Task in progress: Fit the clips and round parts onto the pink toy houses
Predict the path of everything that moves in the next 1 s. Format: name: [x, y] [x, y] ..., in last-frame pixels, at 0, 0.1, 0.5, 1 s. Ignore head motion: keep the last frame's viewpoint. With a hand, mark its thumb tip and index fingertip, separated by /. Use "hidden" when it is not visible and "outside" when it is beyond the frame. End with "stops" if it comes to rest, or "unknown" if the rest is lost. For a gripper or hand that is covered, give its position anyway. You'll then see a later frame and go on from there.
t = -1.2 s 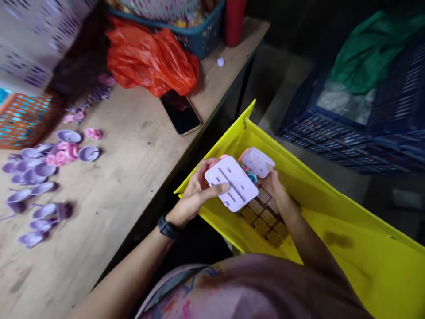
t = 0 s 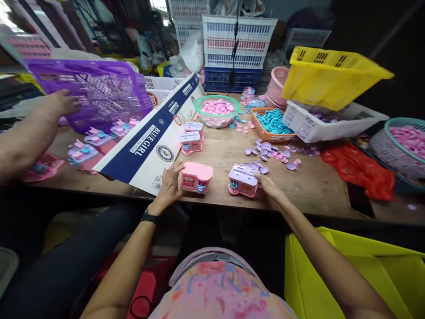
pink toy house with purple lid: [197, 177] [195, 179] [190, 168] [181, 159]
pink toy house with purple lid: [243, 181] [241, 181] [226, 180] [215, 168]
left hand: [187, 186]/[185, 167] [187, 194]/[185, 170] [187, 176]/[182, 162] [171, 157]/[175, 161]
right hand: [253, 172]/[249, 177] [252, 174]/[250, 174] [226, 191]/[235, 173] [214, 173]/[224, 159]

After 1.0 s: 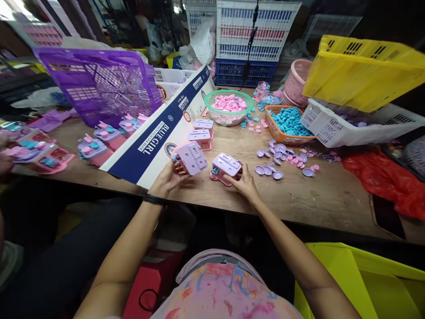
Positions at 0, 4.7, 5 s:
pink toy house with purple lid: hidden [416, 294] outside
left hand: [179, 156]/[184, 161] [419, 307]/outside outside

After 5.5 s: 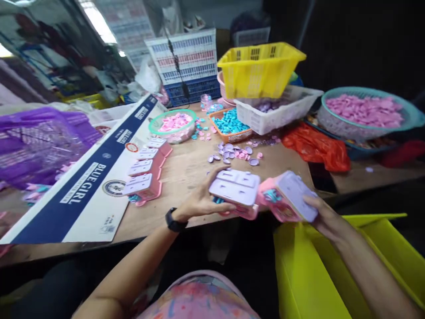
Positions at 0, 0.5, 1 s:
pink toy house with purple lid: [234, 192] [180, 172] [175, 157]
pink toy house with purple lid: [290, 198] [184, 150] [174, 145]
left hand: [238, 210]/[233, 167] [181, 177]/[174, 162] [171, 163]/[176, 154]
right hand: [298, 198]/[289, 189] [182, 145]/[183, 144] [179, 147]/[178, 140]

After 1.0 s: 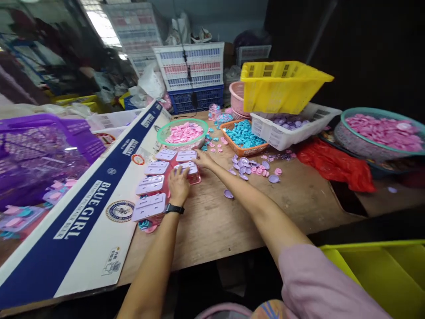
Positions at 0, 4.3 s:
left hand: [186, 179]/[189, 168] [200, 199]/[188, 183]
right hand: [193, 160]/[191, 152] [306, 269]/[290, 229]

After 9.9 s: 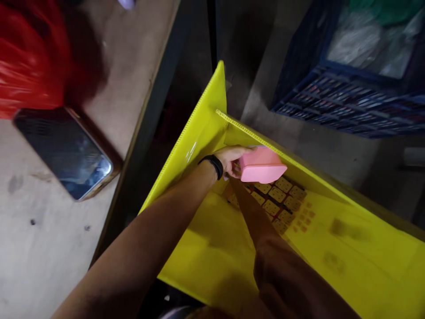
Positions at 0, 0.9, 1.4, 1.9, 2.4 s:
pink toy house with purple lid: [262, 165] hidden hidden outside outside

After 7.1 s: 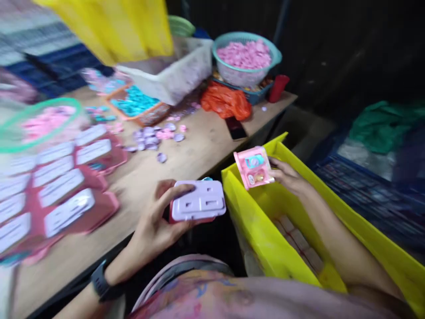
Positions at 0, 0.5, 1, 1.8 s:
pink toy house with purple lid: [197, 201] [116, 165] [104, 170] [101, 173]
pink toy house with purple lid: [254, 167] [144, 190] [119, 191] [124, 189]
left hand: [194, 214]/[192, 189] [111, 178]/[95, 159] [84, 189]/[92, 178] outside
right hand: [266, 172]/[258, 160] [153, 199]/[142, 172] [121, 196]/[114, 173] [125, 187]/[132, 169]

